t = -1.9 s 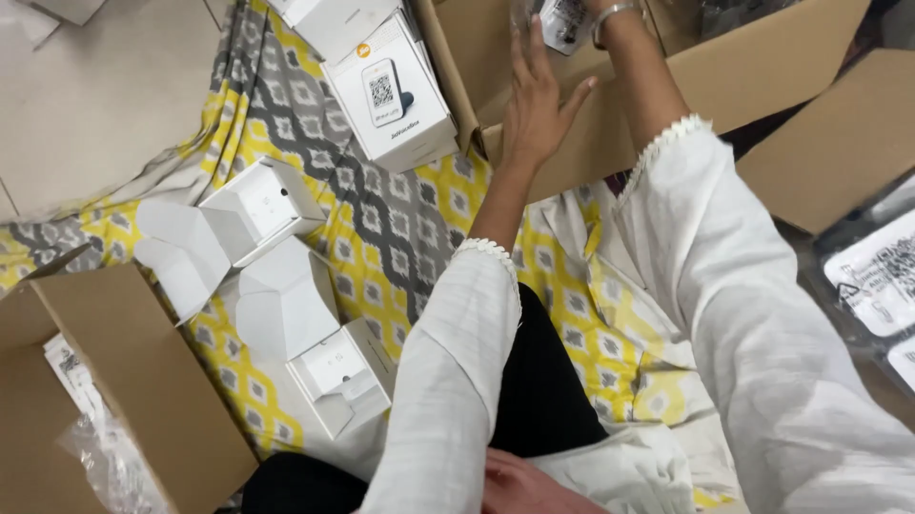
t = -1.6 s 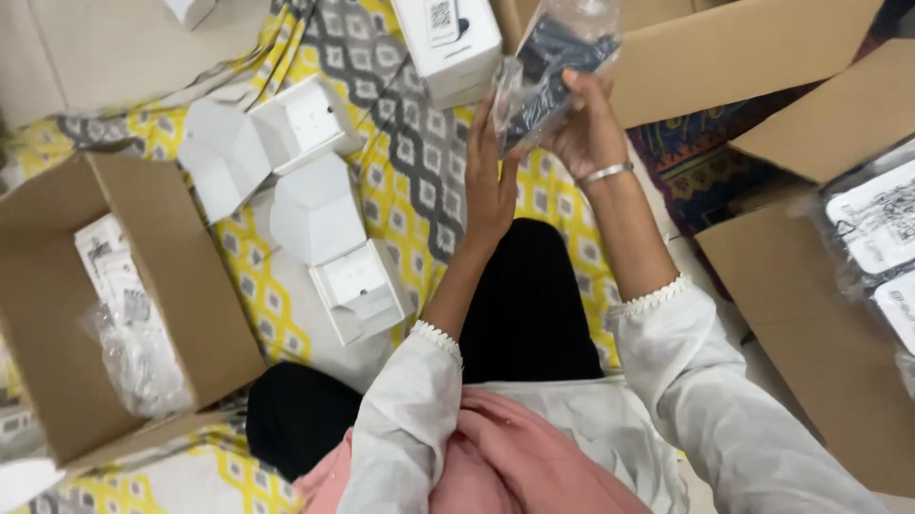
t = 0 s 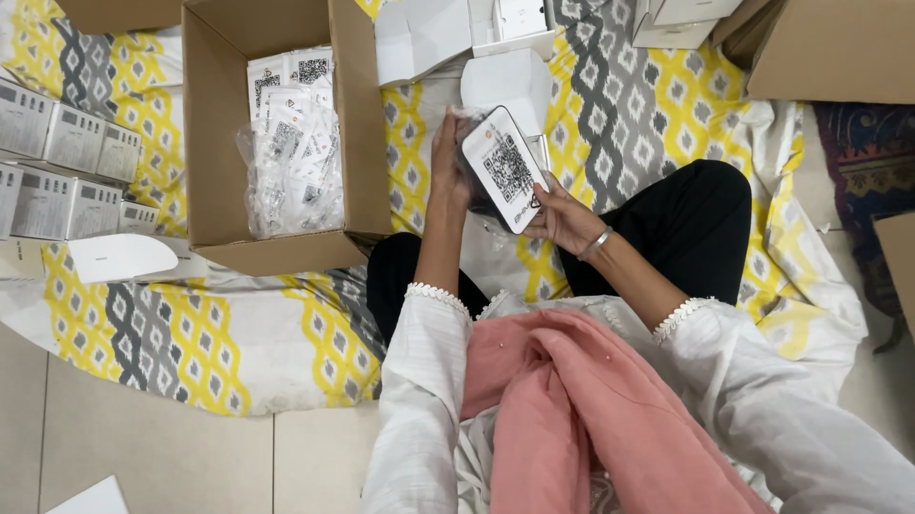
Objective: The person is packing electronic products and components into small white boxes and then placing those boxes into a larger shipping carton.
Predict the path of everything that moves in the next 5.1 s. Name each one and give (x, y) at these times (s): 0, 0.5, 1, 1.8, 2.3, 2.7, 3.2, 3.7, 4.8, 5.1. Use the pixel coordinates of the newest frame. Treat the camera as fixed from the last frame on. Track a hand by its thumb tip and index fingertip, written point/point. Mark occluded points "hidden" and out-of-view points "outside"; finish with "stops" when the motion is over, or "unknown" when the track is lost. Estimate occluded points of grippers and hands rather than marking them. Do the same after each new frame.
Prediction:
bagged QR speaker device: (500, 168) (523, 176) (523, 183) (528, 188) (528, 188) (528, 188) (528, 188) (528, 188) hidden hidden
small white product box: (526, 140) (526, 140) (520, 174) (525, 178) (525, 178) (525, 178) (525, 178) (525, 178) (509, 188) (514, 178)
QR code card packet: hidden hidden hidden hidden hidden (330, 122) (340, 119) (298, 52) (508, 196) (511, 196)
left hand: (453, 109)/(463, 112) (495, 177)/(509, 173) (506, 229)/(500, 187) (464, 152)/(459, 149) (388, 120)/(382, 107) (336, 146)/(339, 131) (349, 150)/(317, 134) (291, 85)/(290, 82) (453, 133)/(455, 143) (460, 131)/(483, 136)
right hand: (538, 187)/(527, 168) (550, 188)/(538, 195) (554, 207)/(551, 213) (552, 146)/(564, 138) (435, 146)/(433, 123) (368, 187)/(376, 187) (377, 186)/(378, 182) (358, 185)/(357, 176) (516, 235)/(501, 190) (521, 234)/(504, 190)

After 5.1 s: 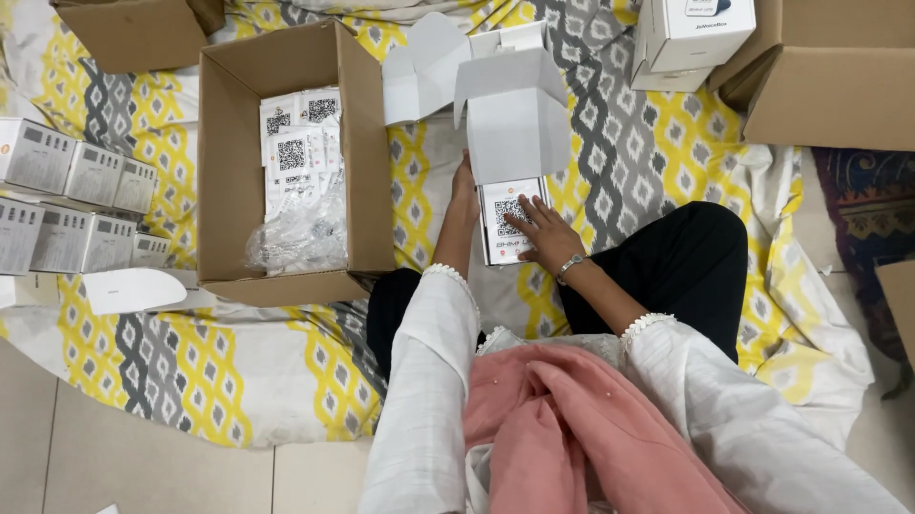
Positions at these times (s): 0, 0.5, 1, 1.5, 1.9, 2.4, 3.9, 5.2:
small white product box: (515, 200) (507, 215) (511, 213) (510, 222) (510, 205) (512, 190) (509, 189) outside
left hand: (460, 151)/(484, 156) (436, 172)/(463, 158) (455, 165)/(483, 169) (504, 223)/(481, 208) (482, 198)/(489, 196) (479, 161)/(485, 166) (502, 232)/(481, 170) (505, 97)/(491, 61)
right hand: (521, 258)/(504, 213) (565, 218)/(565, 212) (574, 176)/(554, 190) (528, 229)/(548, 209) (531, 202)/(526, 201) (530, 154)/(525, 165) (528, 230)/(527, 167) (557, 102)/(587, 42)

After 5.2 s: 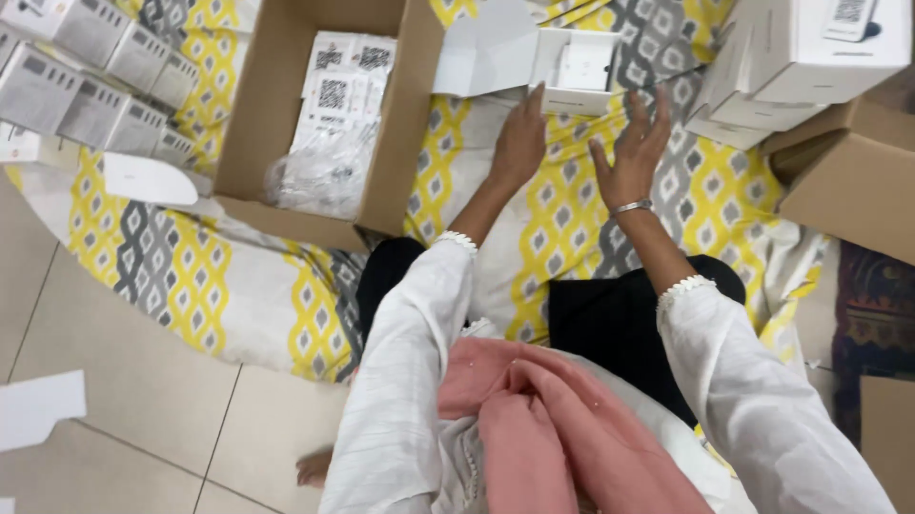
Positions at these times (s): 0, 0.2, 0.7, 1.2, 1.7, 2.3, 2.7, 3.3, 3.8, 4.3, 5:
small white product box: (157, 183) (157, 183) (141, 169) (141, 174) (171, 137) (535, 269) (523, 268) (536, 281) (537, 267) stops
left hand: (546, 122)/(542, 83) (409, 143)/(396, 110) (237, 167)/(166, 159) (219, 170)/(146, 167) (251, 195)/(183, 141) (505, 292)/(545, 269) (498, 291)/(510, 271) (511, 254)/(508, 239) (509, 217)/(504, 213) (531, 236)/(545, 212) (530, 274)/(539, 236)
right hand: (595, 141)/(640, 93) (463, 174)/(475, 125) (323, 234)/(304, 187) (340, 240)/(336, 217) (327, 180)/(333, 164) (588, 268)/(583, 262) (610, 298)/(578, 293) (532, 309)/(530, 282) (516, 276)/(528, 291) (515, 279)/(530, 294) (522, 292)/(530, 291)

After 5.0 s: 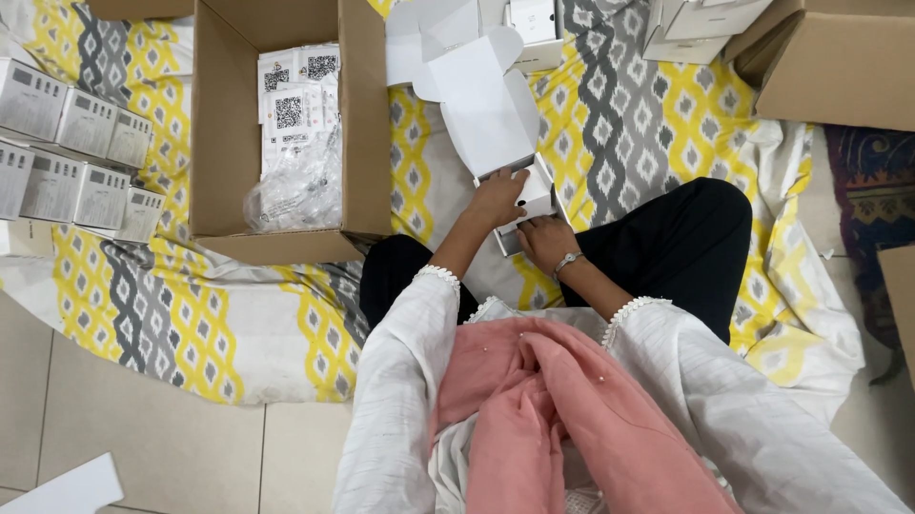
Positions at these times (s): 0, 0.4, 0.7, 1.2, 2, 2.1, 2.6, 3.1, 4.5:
small white product box: (523, 204) (521, 206) (516, 203) (511, 204) (506, 180) stops
bagged QR speaker device: hidden hidden hidden hidden hidden hidden outside outside (535, 222)
left hand: (522, 217)/(523, 177) (528, 226)/(528, 176) (521, 226)/(531, 180) (506, 218)/(509, 192) (643, 111)/(634, 92) (717, 64)/(713, 44) (788, 110)/(778, 87) (787, 77)/(788, 12) (533, 215)/(504, 165)
right hand: (518, 234)/(527, 232) (522, 240)/(534, 243) (524, 241)/(533, 238) (527, 247)/(520, 232) (647, 133)/(649, 119) (730, 71)/(733, 61) (826, 23)/outside outside (553, 170)/(547, 178)

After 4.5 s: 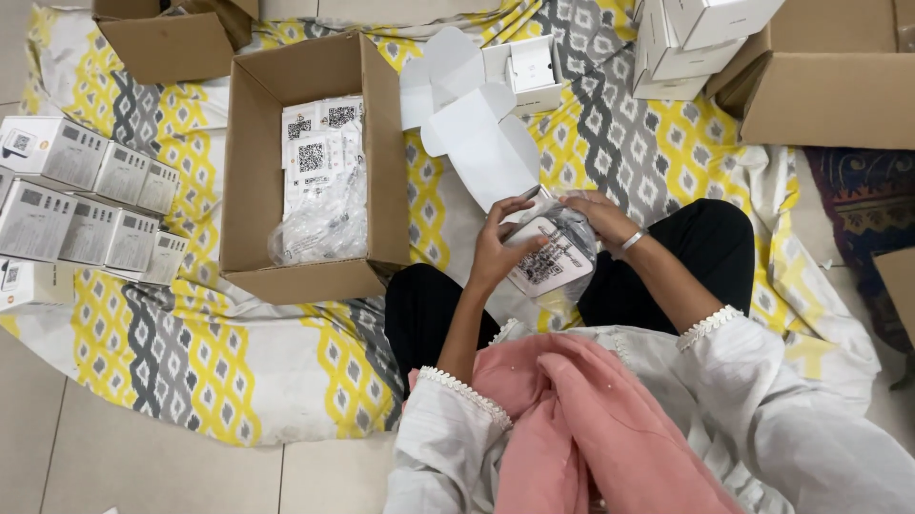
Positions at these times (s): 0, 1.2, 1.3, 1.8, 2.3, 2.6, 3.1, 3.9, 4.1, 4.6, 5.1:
small white product box: (512, 193) (512, 193) (512, 193) (518, 226) (511, 229) (514, 233) (522, 236) (527, 216) stops
bagged QR speaker device: (549, 253) (530, 225) (531, 226) (530, 229) (520, 233) (525, 236) (532, 234) (542, 222) stops
QR code card packet: (312, 158) (312, 158) (312, 158) (312, 158) (312, 158) (312, 158) (312, 158) (312, 158) (328, 148) (343, 157) (333, 165)
left hand: (547, 245)/(517, 199) (512, 212)/(500, 204) (515, 223)/(504, 211) (557, 267)/(512, 233) (556, 273)/(508, 229) (556, 275)/(511, 222) (548, 272)/(526, 211) (339, 188)/(338, 176) (342, 178)/(338, 158) (356, 167)/(354, 147) (313, 172)/(314, 158)
right hand: (564, 203)/(558, 211) (540, 218)/(541, 233) (541, 220)/(545, 236) (543, 238)/(562, 219) (542, 265)/(528, 225) (540, 268)/(529, 198) (530, 266)/(549, 201) (381, 222)/(395, 212) (383, 218)/(394, 213) (382, 213)/(385, 210) (382, 211)/(386, 204)

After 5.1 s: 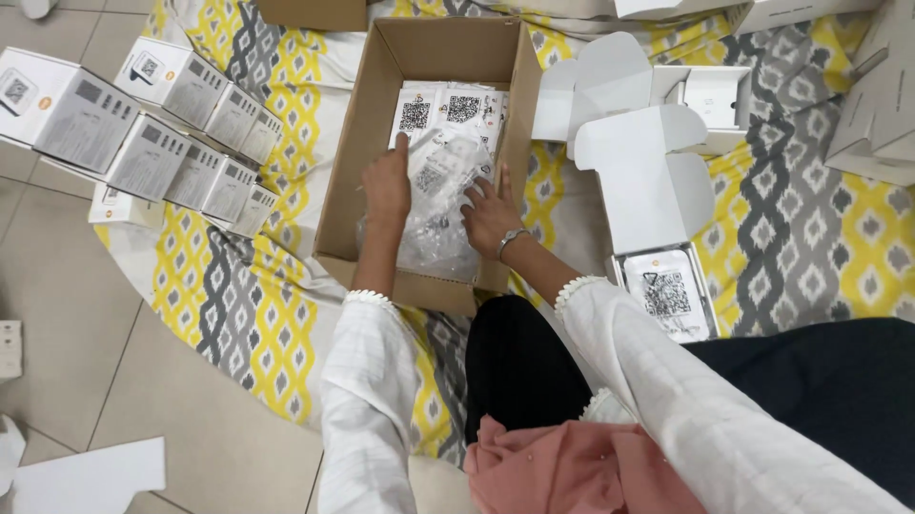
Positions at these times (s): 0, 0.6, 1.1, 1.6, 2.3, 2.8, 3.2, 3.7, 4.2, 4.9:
small white product box: (662, 286) (662, 286) (662, 286) (644, 297) (644, 303) (637, 298) (643, 295) (623, 306) (636, 318) (627, 263)
QR code card packet: (436, 171) (507, 207) (632, 306) (640, 301) (627, 311) (627, 311) (627, 311) hidden hidden hidden
left hand: (397, 162)/(401, 146) (480, 186)/(472, 174) (615, 304)/(586, 276) (597, 254)/(557, 235) (541, 245)/(577, 231) (583, 246)/(596, 238) (593, 248)/(595, 241) (598, 301)/(566, 270) (595, 295)/(584, 286) (595, 248)/(573, 228)
right hand: (465, 224)/(470, 216) (537, 257)/(561, 215) (647, 300)/(653, 265) (643, 303)/(624, 275) (680, 294)/(682, 281) (665, 273)/(659, 269) (676, 273)/(667, 259) (689, 277)/(671, 270) (652, 304)/(647, 292) (642, 249)/(650, 221)

